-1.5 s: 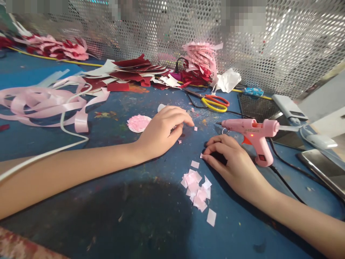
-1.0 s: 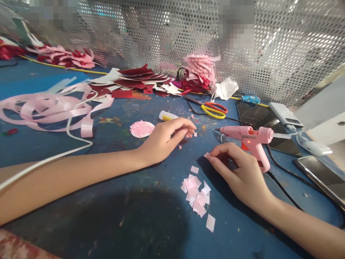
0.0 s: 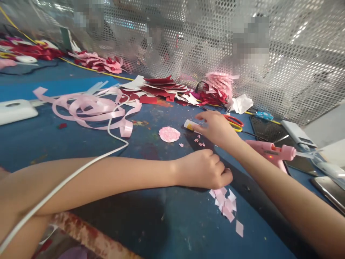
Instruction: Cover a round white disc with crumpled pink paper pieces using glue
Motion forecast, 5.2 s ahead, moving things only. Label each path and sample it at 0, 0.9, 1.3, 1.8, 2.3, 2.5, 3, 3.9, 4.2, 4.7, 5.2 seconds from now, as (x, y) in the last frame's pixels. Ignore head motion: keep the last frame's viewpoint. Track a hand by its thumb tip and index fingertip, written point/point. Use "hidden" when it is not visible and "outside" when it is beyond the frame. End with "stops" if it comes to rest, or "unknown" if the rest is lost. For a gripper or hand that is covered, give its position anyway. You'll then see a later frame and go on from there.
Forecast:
small glue bottle with yellow label: (191, 126) (196, 122) (197, 120) (196, 123) stops
left hand: (221, 170)/(220, 173) (224, 173)/(222, 175) (224, 173)/(221, 176) (223, 172)/(221, 175) (224, 172)/(221, 176) (228, 175)/(223, 177) (173, 137)/(181, 133) (171, 144)/(171, 125) (173, 142)/(173, 121) (166, 139)/(171, 121) (167, 138)/(171, 120)
right hand: (195, 125)/(196, 120) (195, 116)/(195, 121) (197, 112)/(198, 120) (194, 118)/(193, 118) (191, 122)/(193, 119) (195, 114)/(198, 110) (215, 140)/(212, 141) (202, 128)/(201, 130) (199, 126)/(197, 129) stops

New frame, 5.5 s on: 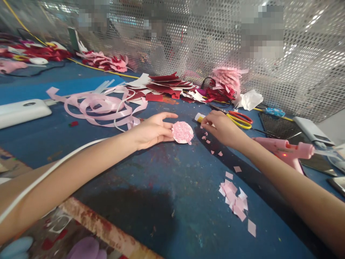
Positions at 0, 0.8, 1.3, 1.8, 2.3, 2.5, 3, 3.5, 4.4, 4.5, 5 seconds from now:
white disc covered with crumpled pink paper: (182, 132) (199, 153) (197, 156) (189, 158) (190, 161) (190, 161) (190, 162) (191, 166) stops
small glue bottle with yellow label: (201, 118) (201, 118) (201, 118) (201, 118) (206, 115) (208, 113) (210, 110) (175, 114) (175, 120) stops
white glue bottle nozzle cap: (219, 126) (219, 126) (219, 126) (219, 125) (219, 124) (221, 123) (222, 120) (211, 120) (189, 120) stops
crumpled pink paper piece: (202, 127) (211, 149) (208, 150) hidden hidden hidden hidden hidden hidden hidden hidden
left hand: (175, 135)/(179, 118) (196, 155)/(198, 128) (196, 156)/(201, 133) (186, 153)/(192, 136) (184, 154)/(194, 139) (185, 154)/(193, 140) (187, 155)/(197, 143) (186, 163)/(197, 146) (188, 159)/(196, 144) (188, 160)/(196, 144) (185, 163)/(196, 145)
right hand: (204, 124)/(203, 128) (215, 148)/(214, 149) (212, 151)/(210, 152) (217, 126)/(216, 128) (206, 113)/(206, 116) (210, 109)/(210, 117) (211, 107)/(209, 110) (177, 115)/(176, 113) (212, 139)/(210, 142) (211, 139)/(211, 142) (204, 123)/(203, 125)

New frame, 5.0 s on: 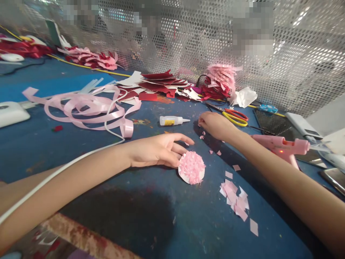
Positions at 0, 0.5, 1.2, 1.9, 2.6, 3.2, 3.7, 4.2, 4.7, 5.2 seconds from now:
white disc covered with crumpled pink paper: (191, 168) (192, 168) (196, 165) (201, 163) (201, 160) (205, 162) (207, 160) (205, 162) (205, 164) (204, 159)
crumpled pink paper piece: (199, 124) (199, 127) (216, 166) (213, 165) hidden hidden hidden hidden hidden hidden
left hand: (184, 166)/(194, 146) (184, 167)/(194, 146) (189, 162)/(192, 141) (192, 161)/(193, 140) (191, 157)/(192, 136) (195, 159)/(196, 130) (192, 156)/(196, 131) (209, 168)/(214, 157) (212, 173)/(214, 159) (208, 165)/(212, 155)
right hand: (201, 123)/(200, 124) (202, 125)/(202, 128) (221, 165)/(221, 169) (218, 167)/(215, 171) (223, 167)/(220, 161) (217, 167)/(217, 176) (218, 166)/(218, 179) (213, 171)/(215, 179) (212, 174)/(214, 181) (214, 168)/(212, 175)

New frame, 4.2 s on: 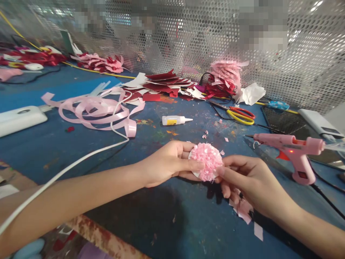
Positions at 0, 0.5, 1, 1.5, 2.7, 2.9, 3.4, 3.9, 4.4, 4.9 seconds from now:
white disc covered with crumpled pink paper: (205, 162) (205, 164) (204, 159) (176, 129) (177, 139) (177, 139) (178, 139) (183, 141) (188, 147) (189, 152)
crumpled pink paper piece: hidden hidden hidden hidden hidden (205, 118) (204, 121) (203, 134) (200, 148) (200, 153)
left hand: (209, 168)/(214, 157) (211, 173)/(215, 159) (207, 165)/(213, 154) (183, 128)/(185, 123) (182, 126)/(187, 131) (182, 127)/(187, 131) (181, 127)/(186, 130) (188, 145)/(190, 134) (194, 152)/(197, 140) (199, 158)/(199, 142)
right hand: (213, 171)/(216, 179) (212, 174)/(215, 181) (213, 168)/(213, 175) (217, 151)/(219, 150) (202, 125)/(202, 128) (206, 116)/(206, 119) (207, 119)/(207, 122) (207, 131)/(208, 136) (203, 150)/(203, 152) (204, 156)/(205, 162)

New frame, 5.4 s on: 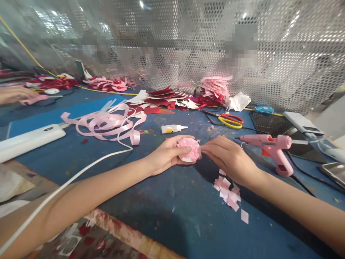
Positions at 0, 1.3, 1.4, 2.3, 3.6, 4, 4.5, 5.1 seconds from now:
white disc covered with crumpled pink paper: (189, 150) (189, 145) (189, 146) (196, 158) (199, 170) stops
small glue bottle with yellow label: (171, 129) (171, 129) (171, 129) (171, 129) (172, 129) (182, 126) (207, 155) (218, 163)
white glue bottle nozzle cap: (183, 127) (183, 127) (183, 127) (183, 127) (183, 128) (193, 116) (229, 155) (237, 164)
left hand: (194, 151)/(194, 139) (191, 137)/(194, 139) (192, 138)/(194, 139) (205, 158)/(205, 151) (172, 132)/(172, 126) (181, 124)/(183, 125) (206, 147)/(206, 152) (215, 174)/(212, 158)
right hand: (206, 153)/(200, 152) (251, 197)/(235, 195) (252, 198)/(236, 197) (247, 197)/(235, 198) (248, 198)/(237, 199) (247, 197)/(238, 201) (242, 178)/(238, 171) (229, 145)/(241, 179)

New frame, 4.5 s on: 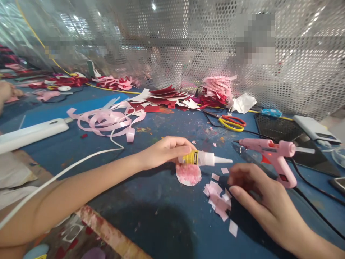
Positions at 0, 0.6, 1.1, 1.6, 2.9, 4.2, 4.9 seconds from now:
small glue bottle with yellow label: (196, 158) (205, 167) (203, 159) (193, 160) (181, 123) (181, 129) (184, 129)
white glue bottle nozzle cap: (221, 160) (230, 171) (250, 167) (214, 165) (230, 172) (225, 163) (235, 177)
left hand: (195, 150)/(197, 155) (201, 179)/(200, 162) (193, 152)/(191, 155) (191, 141)/(181, 165) (172, 117)/(176, 116) (181, 130)/(178, 117) (237, 198)/(241, 169)
right hand: (233, 186)/(230, 177) (221, 148)/(230, 187) (222, 154)/(234, 165) (224, 177)/(215, 174) (239, 181)/(227, 164) (230, 164)/(215, 161) (230, 169)/(227, 169)

